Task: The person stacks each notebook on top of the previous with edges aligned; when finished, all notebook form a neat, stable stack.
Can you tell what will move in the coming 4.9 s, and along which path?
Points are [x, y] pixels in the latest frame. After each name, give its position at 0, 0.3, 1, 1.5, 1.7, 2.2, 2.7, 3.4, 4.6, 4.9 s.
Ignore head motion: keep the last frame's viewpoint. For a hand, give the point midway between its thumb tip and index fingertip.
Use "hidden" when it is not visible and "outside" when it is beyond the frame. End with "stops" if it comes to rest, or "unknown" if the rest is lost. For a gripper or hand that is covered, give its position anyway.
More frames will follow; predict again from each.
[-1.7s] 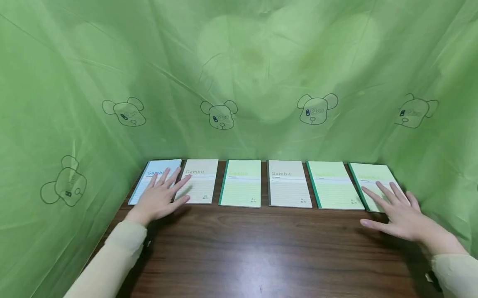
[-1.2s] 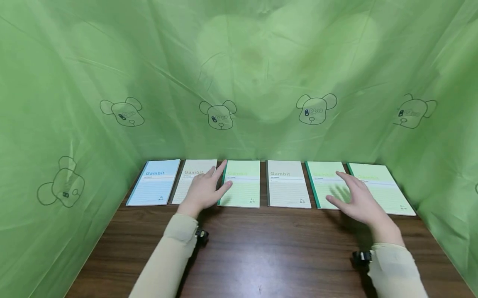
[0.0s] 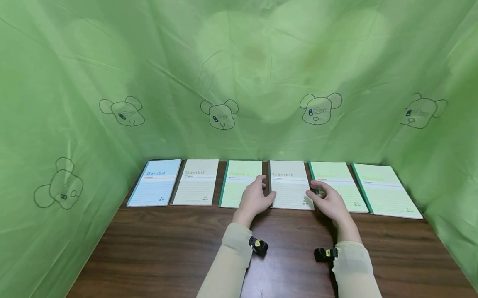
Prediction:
gray Gambit notebook: [290, 184] [290, 184] [291, 183] [291, 182] [290, 180] [289, 178] [284, 176] [254, 175] [242, 183] [243, 182]
left hand: [269, 184] [272, 187] [271, 185] [270, 187] [269, 185] [268, 185] [262, 183] [233, 180] [219, 189] [219, 190]
right hand: [309, 187] [309, 187] [309, 186] [311, 186] [309, 186] [308, 185] [302, 182] [272, 184] [259, 192] [259, 192]

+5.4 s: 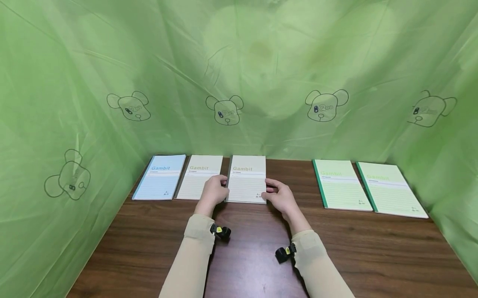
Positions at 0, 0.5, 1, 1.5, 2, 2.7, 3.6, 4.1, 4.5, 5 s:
green Gambit notebook: [341, 184] [341, 184] [341, 184] [341, 184] [341, 184] [344, 185] [339, 185] [335, 186] stops
left hand: [224, 185] [224, 184] [228, 172] [252, 167] [301, 172] [323, 184] [322, 192] [315, 194] [312, 194] [309, 194]
right hand: [262, 188] [263, 188] [272, 181] [298, 173] [356, 178] [373, 187] [362, 189] [361, 192] [357, 195] [354, 193]

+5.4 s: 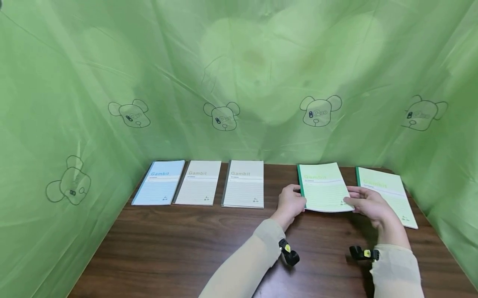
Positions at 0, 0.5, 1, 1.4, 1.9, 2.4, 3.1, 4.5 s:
green Gambit notebook: [324, 187] [307, 180] [277, 174] [258, 173] [247, 176] [242, 179] stops
left hand: [301, 195] [284, 184] [256, 179] [238, 180] [228, 182] [220, 186] [222, 189] [224, 189]
right hand: [346, 194] [327, 191] [295, 184] [276, 180] [265, 184] [258, 187] [260, 191] [261, 194]

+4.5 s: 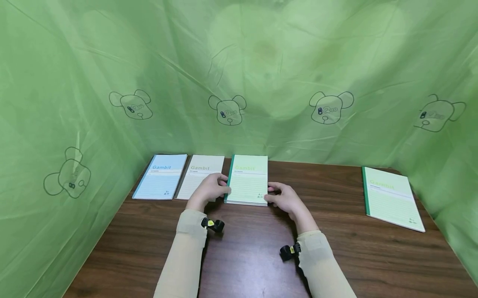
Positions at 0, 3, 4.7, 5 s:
green Gambit notebook: [392, 197] [385, 197] [371, 196] [359, 190]
left hand: [227, 186] [367, 202] [348, 203] [337, 197]

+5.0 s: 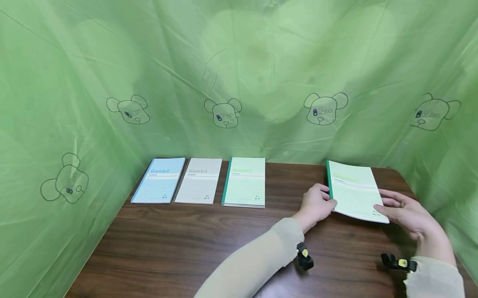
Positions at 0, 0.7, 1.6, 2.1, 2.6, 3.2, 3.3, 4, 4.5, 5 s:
green Gambit notebook: [355, 190] [308, 177] [255, 167] [244, 175] [242, 179] stops
left hand: [333, 198] [287, 185] [234, 177] [224, 184] [223, 188] [224, 190] [225, 190] [225, 190] [225, 189] [221, 185]

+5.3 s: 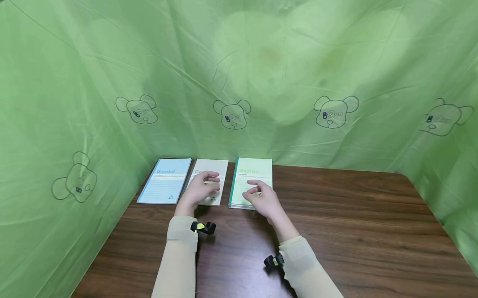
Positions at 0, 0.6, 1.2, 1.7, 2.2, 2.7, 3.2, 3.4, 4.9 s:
gray Gambit notebook: [207, 179] [207, 179] [205, 181] [202, 183] [199, 180] [205, 176] [214, 174] [221, 174] [252, 176]
left hand: [216, 180] [191, 179] [185, 186] [182, 186] [177, 181] [185, 179] [195, 177] [201, 177] [232, 179]
right hand: [244, 188] [221, 190] [219, 190] [217, 191] [216, 188] [221, 183] [231, 184] [237, 185] [268, 187]

